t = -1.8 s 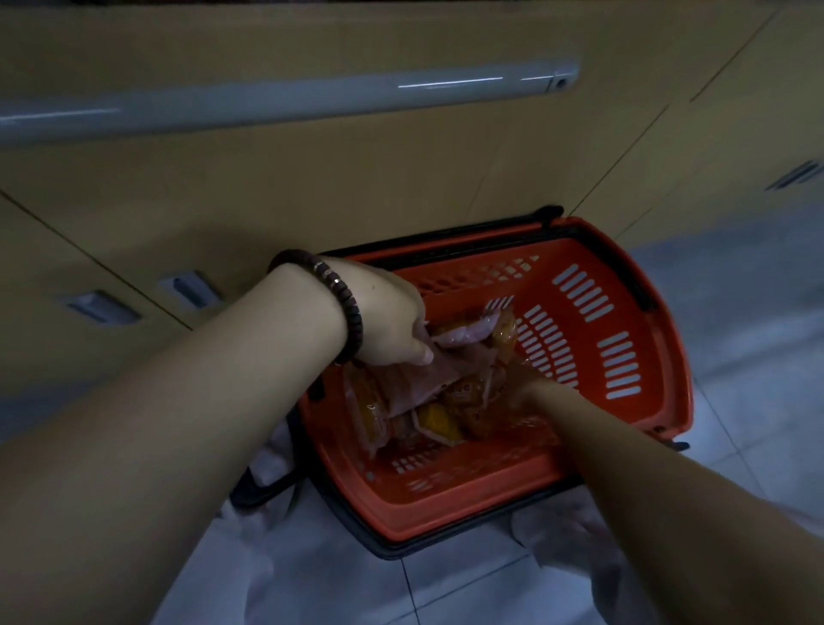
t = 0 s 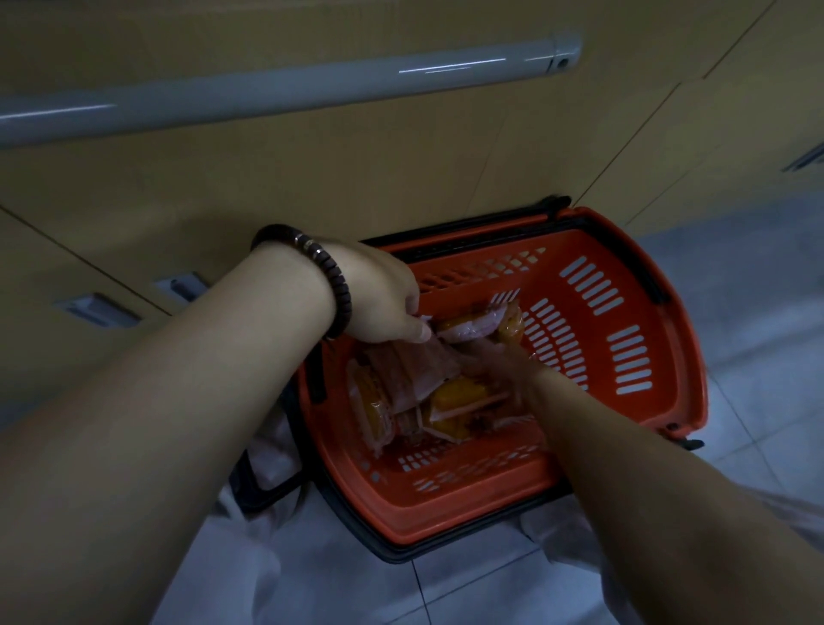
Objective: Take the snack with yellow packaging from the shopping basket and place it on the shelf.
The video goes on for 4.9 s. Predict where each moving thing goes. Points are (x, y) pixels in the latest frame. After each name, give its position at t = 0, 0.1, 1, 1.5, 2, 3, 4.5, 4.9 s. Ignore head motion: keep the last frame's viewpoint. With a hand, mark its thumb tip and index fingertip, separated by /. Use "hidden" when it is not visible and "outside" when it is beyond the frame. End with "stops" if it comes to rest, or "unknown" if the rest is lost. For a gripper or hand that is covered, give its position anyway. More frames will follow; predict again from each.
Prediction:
yellow toast roll packet with purple lettering: hidden hidden (466, 306) (453, 259) (450, 288) outside outside outside
yellow toast roll packet with purple lettering: hidden hidden (558, 369) (571, 317) (534, 250) hidden outside outside
left hand: (436, 327)/(411, 317) (434, 324)/(411, 311) (512, 345)/(502, 293) (525, 225)/(487, 240) (554, 264)/(524, 259) unknown

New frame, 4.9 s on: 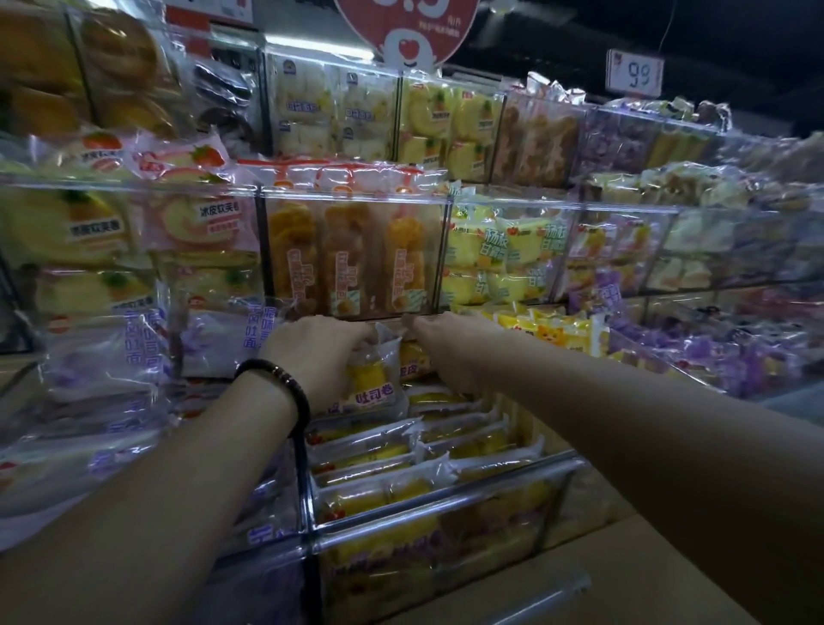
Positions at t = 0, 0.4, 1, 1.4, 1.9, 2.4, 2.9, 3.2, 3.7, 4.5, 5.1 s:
yellow toast roll packet with purple lettering: (367, 380) (371, 380) (350, 391) stops
left hand: (347, 364)/(377, 332) (377, 369)/(397, 329) outside outside outside outside outside outside outside outside outside
right hand: (449, 354)/(406, 313) (563, 353)/(532, 341) outside outside outside outside outside outside outside outside outside

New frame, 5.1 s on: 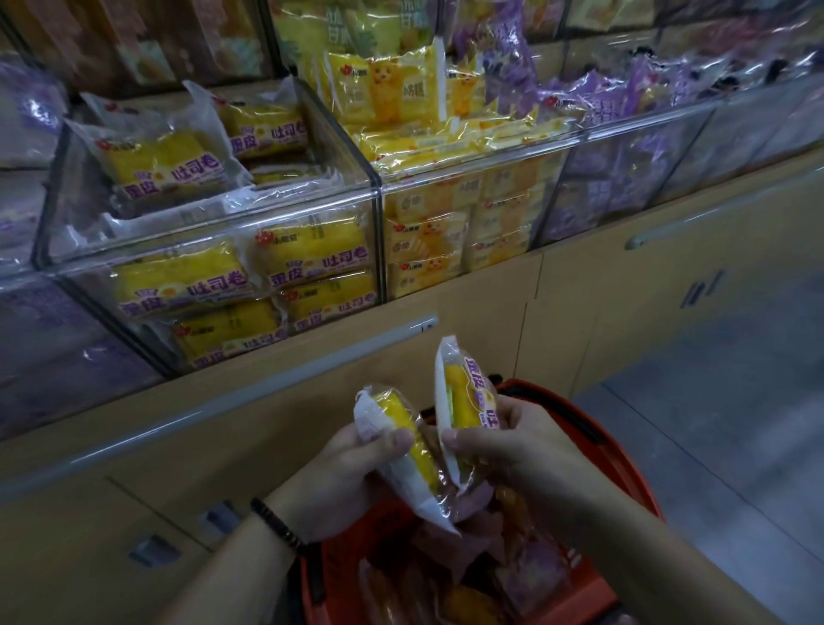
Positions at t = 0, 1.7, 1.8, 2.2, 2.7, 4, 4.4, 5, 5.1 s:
yellow toast roll packet with purple lettering: (406, 451) (122, 117) (147, 96) (158, 161) (177, 162) (168, 171) stops
yellow toast roll packet with purple lettering: (466, 406) hidden (276, 93) (219, 26) (230, 118) (277, 145) stops
left hand: (426, 424)/(444, 420) (131, 137)/(129, 72) (150, 105)/(149, 46) (160, 174)/(178, 134) (173, 166)/(175, 120) (370, 342)/(351, 283) (411, 511)/(405, 499) (410, 516)/(396, 497) (407, 520)/(390, 506)

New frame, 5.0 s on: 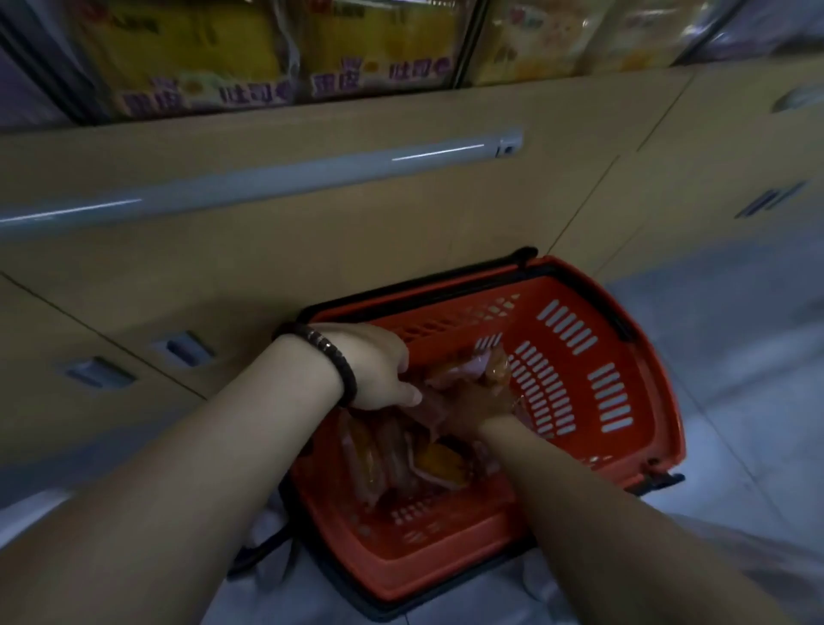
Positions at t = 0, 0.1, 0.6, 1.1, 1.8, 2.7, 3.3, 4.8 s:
yellow toast roll packet with purple lettering: hidden hidden hidden (432, 388) (486, 317) (426, 279) (405, 272) (420, 233)
yellow toast roll packet with purple lettering: hidden hidden hidden (474, 406) (543, 372) (530, 259) (491, 290) (586, 207)
left hand: (428, 389)/(405, 363) (423, 392)/(397, 371) (437, 385)/(410, 363) (405, 375)/(378, 343) (503, 351)/(502, 320) (448, 213)/(475, 271) (461, 236)/(468, 253) (438, 185)/(465, 174)
right hand: (419, 399)/(442, 384) (413, 399)/(438, 392) (415, 420)/(440, 395) (441, 402)/(459, 398) (572, 268)/(534, 362) (594, 285)/(579, 250) (529, 363)/(518, 334) (662, 198)/(575, 211)

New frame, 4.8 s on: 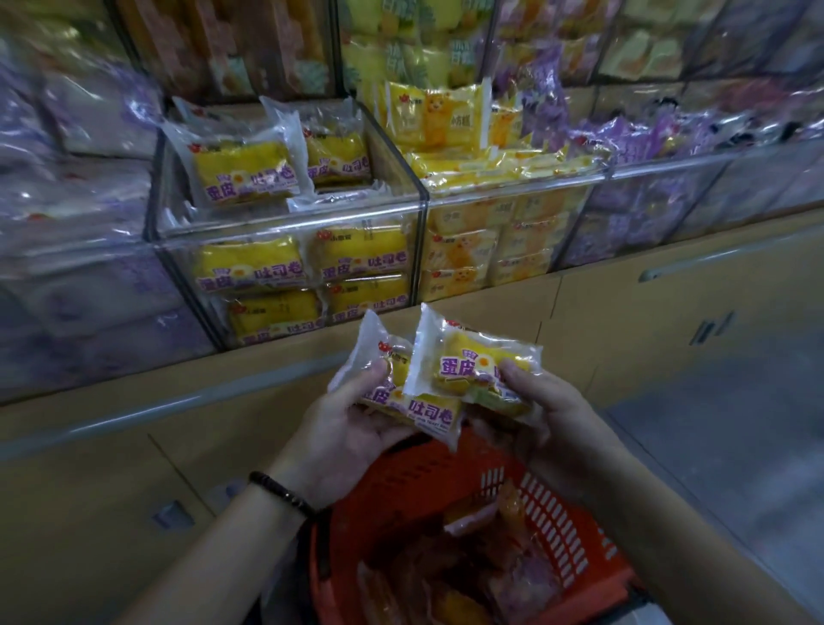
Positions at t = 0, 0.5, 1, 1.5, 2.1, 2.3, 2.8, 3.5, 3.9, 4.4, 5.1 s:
yellow toast roll packet with purple lettering: (402, 387) (358, 286) (298, 185) (281, 197) (292, 194) (293, 195) (292, 197) (227, 179) stops
yellow toast roll packet with purple lettering: (474, 367) (410, 167) (322, 60) (308, 94) (328, 136) (316, 129) (318, 152) (331, 159) (338, 163) stops
yellow cake packet with cartoon bear: (511, 510) (511, 510) (511, 510) (511, 510) (511, 510) (511, 510) (511, 510) (511, 510) (511, 510) (501, 504) (499, 497)
left hand: (390, 366)/(409, 356) (319, 266)/(315, 187) (249, 182)/(232, 142) (207, 179)/(252, 125) (248, 179)/(268, 120) (246, 183)/(277, 125) (238, 179)/(284, 127) (348, 184)/(351, 153) (450, 503)/(444, 496) (435, 516)/(422, 504) (430, 519)/(418, 507)
right hand: (498, 362)/(475, 369) (450, 173)/(429, 172) (334, 93)/(381, 65) (327, 111)/(309, 79) (349, 145)/(315, 108) (316, 145)/(300, 90) (327, 161)/(290, 130) (422, 216)/(420, 208) (495, 473)/(511, 480) (494, 526)/(493, 496) (492, 505)/(490, 494)

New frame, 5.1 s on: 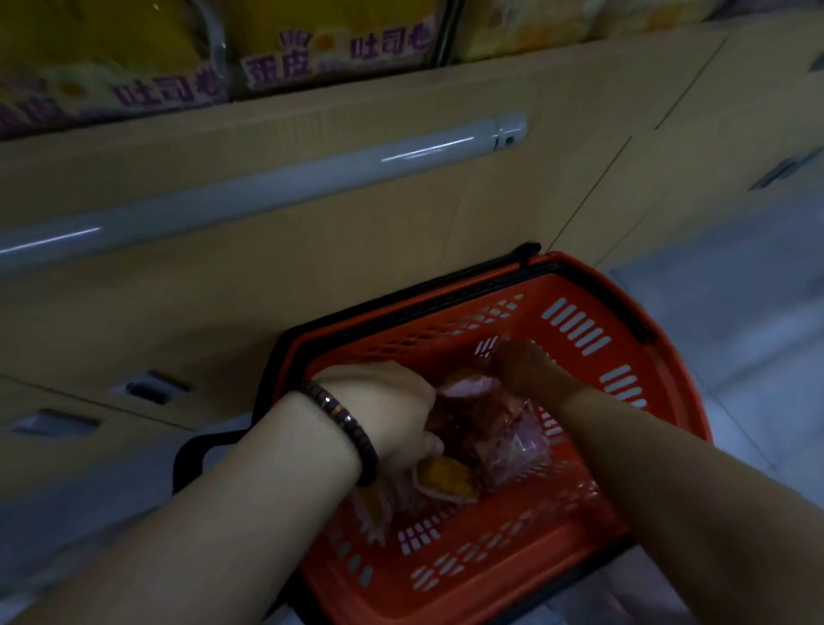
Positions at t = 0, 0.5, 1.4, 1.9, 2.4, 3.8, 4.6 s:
yellow toast roll packet with purple lettering: (466, 383) (491, 391) (504, 345) (492, 369) outside hidden hidden
yellow cake packet with cartoon bear: (502, 367) (589, 286) outside (577, 332) hidden hidden hidden
left hand: (446, 442)/(422, 413) (507, 314)/(462, 314) (461, 192)/(551, 267) (534, 283)/(521, 274) outside/(585, 132) unknown
right hand: (494, 378)/(491, 364) (571, 324)/(549, 324) (680, 347)/outside (625, 416)/(650, 433) outside/(758, 146) unknown

